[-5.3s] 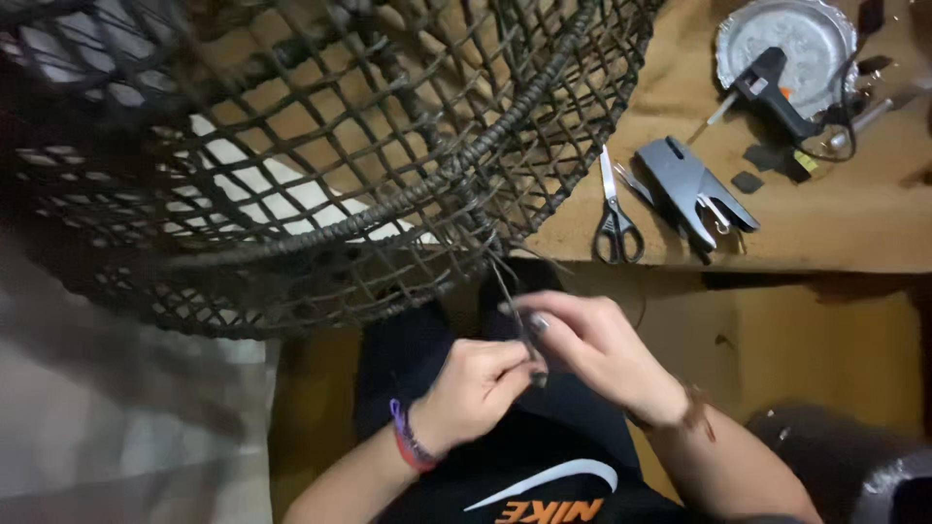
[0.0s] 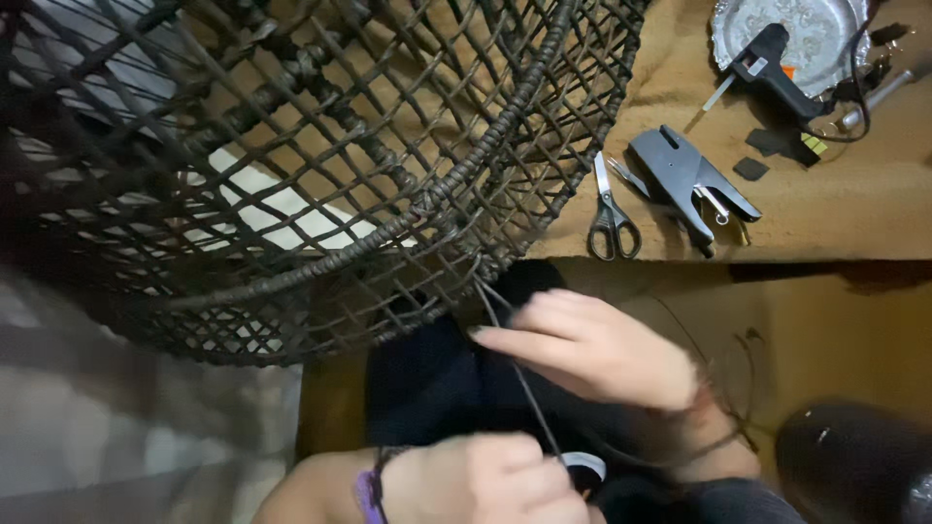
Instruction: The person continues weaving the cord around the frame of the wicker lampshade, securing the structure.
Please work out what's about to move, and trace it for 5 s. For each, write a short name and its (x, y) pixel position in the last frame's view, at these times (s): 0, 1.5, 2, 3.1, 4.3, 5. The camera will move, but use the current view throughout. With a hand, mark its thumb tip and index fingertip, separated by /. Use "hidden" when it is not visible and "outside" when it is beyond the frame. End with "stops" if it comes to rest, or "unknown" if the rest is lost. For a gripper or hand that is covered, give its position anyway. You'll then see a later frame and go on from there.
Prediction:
dark weaving cord: (527, 390) (498, 354) (516, 380) (528, 367) (436, 376) (454, 396)
left hand: (572, 502)/(572, 502) (524, 398)/(514, 384) (557, 453)/(539, 454) (514, 401)/(536, 395) (443, 356)/(454, 335) (472, 374)/(476, 343)
right hand: (540, 372)/(526, 364) (556, 373)/(555, 369) (574, 421)/(560, 420) (569, 305)/(537, 357) (490, 271)/(489, 273) (510, 349)/(491, 322)

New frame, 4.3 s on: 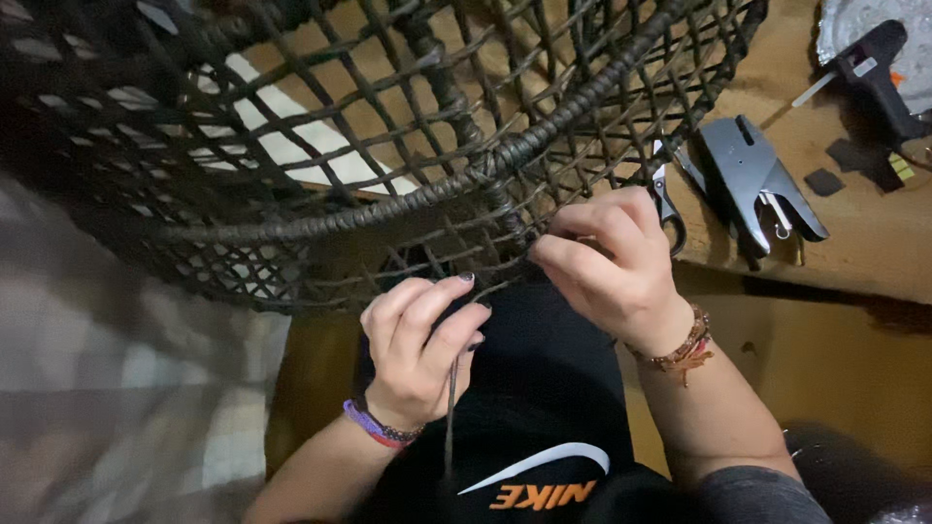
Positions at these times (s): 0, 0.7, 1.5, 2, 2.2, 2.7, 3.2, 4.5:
dark weaving cord: (459, 349) (473, 372) (528, 337) (537, 348) (524, 370) (616, 409) (556, 303) (496, 368)
left hand: (471, 329)/(484, 307) (500, 354)/(505, 319) (549, 312)/(541, 291) (550, 329)/(522, 309) (522, 343)/(503, 332) (627, 384)/(608, 370) (610, 381)/(645, 350) (438, 316)/(468, 271)
right hand: (539, 243)/(537, 245) (541, 331)/(524, 298) (594, 374)/(576, 341) (556, 253)/(544, 249) (556, 253)/(553, 246) (576, 264)/(590, 266) (541, 286)/(546, 266) (576, 260)/(577, 260)

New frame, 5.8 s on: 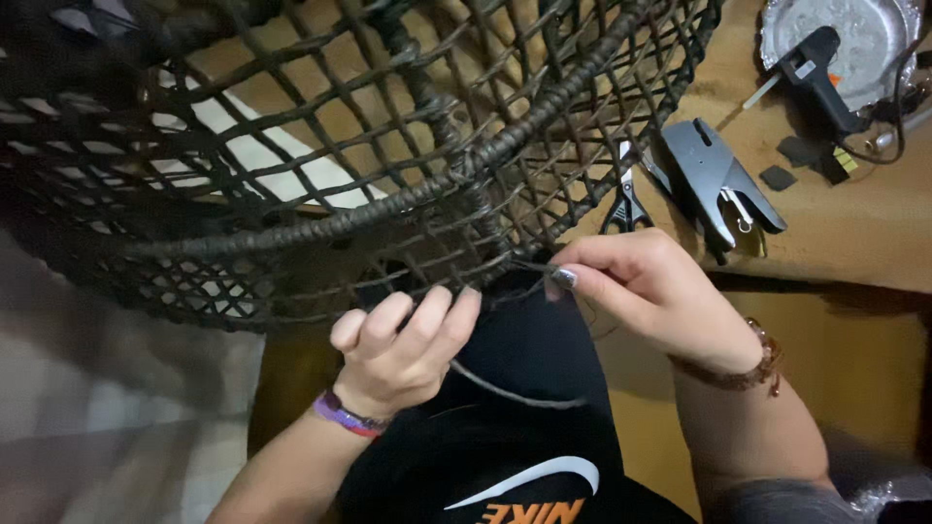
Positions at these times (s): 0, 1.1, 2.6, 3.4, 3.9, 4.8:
dark wicker lampshade: (342, 138) (326, 98) (457, 66) outside (384, 4) (414, 114)
dark weaving cord: (481, 376) (499, 247) (268, 333) (463, 317) outside (286, 396)
left hand: (450, 323)/(473, 296) (384, 211)/(414, 183) (184, 160)/(263, 166) (204, 137)/(256, 180) outside/(20, 88) (171, 333)/(213, 302)
right hand: (561, 272)/(557, 295) (619, 161)/(570, 158) (568, 239)/(513, 218) (559, 174)/(551, 144) (416, 223)/(389, 197) (399, 366)/(386, 321)

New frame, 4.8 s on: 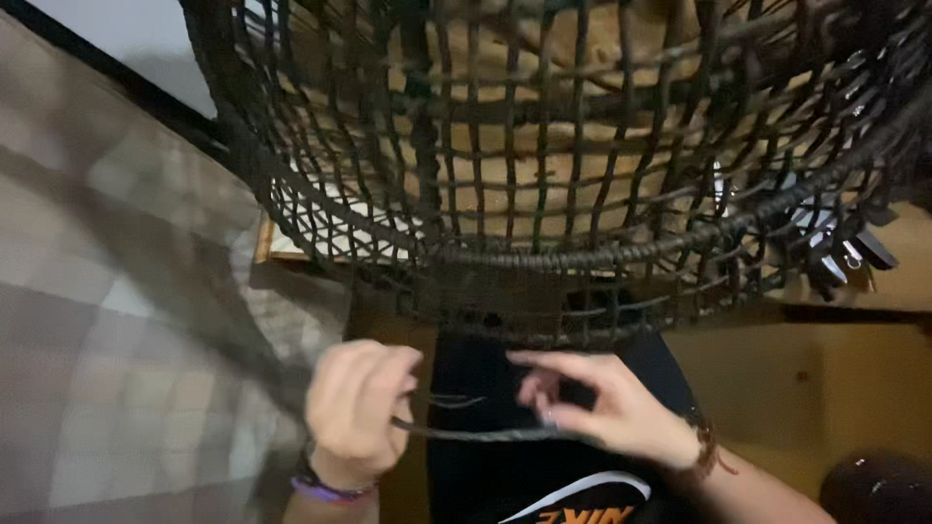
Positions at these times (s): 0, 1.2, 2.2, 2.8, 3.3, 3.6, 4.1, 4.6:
dark weaving cord: (459, 434) (464, 359) (500, 360) (552, 356) (575, 359) (573, 340) (628, 366) (603, 363)
left hand: (395, 378)/(413, 350) (446, 375)/(446, 378) (488, 369)/(483, 373) (533, 359)/(473, 333) (563, 375)/(558, 375) (566, 352)/(554, 354) (567, 354)/(508, 362) (542, 348)/(530, 355)
right hand: (539, 406)/(517, 363) (521, 354)/(511, 330) (555, 365)/(546, 340) (575, 372)/(567, 360) (634, 370)/(618, 349) (603, 341)/(598, 332) (657, 376)/(653, 387) (609, 402)/(629, 374)

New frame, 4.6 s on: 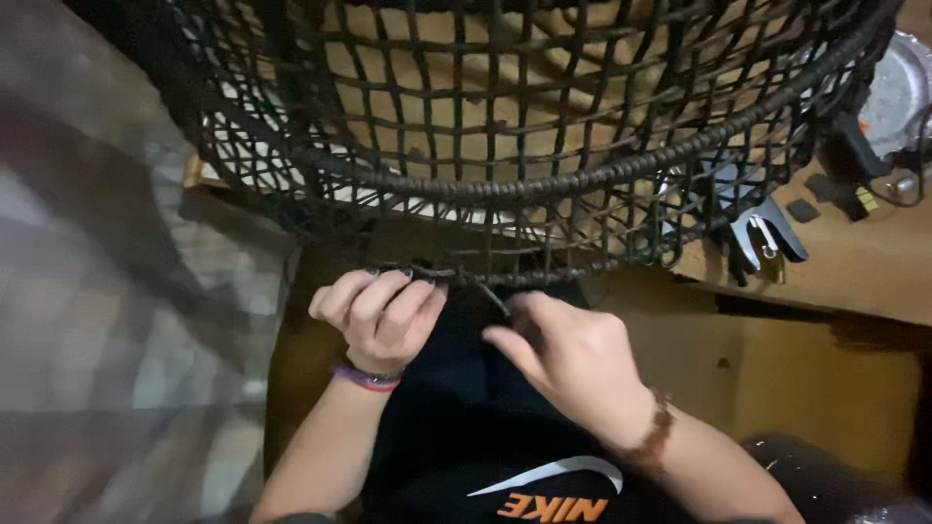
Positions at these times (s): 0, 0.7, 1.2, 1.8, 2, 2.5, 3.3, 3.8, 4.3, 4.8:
dark weaving cord: (498, 303) (536, 345) (495, 283) (577, 295) (550, 285) (535, 278) (533, 288) stops
dark weaving cord: hidden hidden hidden hidden hidden (302, 256) (291, 244) (338, 298) (348, 308) (346, 305)
left hand: (440, 279)/(426, 284) (514, 353)/(527, 322) (501, 291)/(469, 296) (461, 290)/(444, 303) (326, 300)/(313, 280) (289, 269)/(293, 277) (277, 254)/(286, 260) (311, 369)/(337, 370) (303, 252)/(284, 227) (307, 234)/(299, 235)
right hand: (497, 338)/(521, 315) (548, 359)/(556, 335) (533, 279)/(529, 273) (619, 309)/(615, 308) (585, 309)/(590, 308) (567, 302)/(571, 322) (351, 272)/(320, 244) (327, 289)/(360, 278) (320, 290)/(338, 285) (323, 292)/(343, 281)

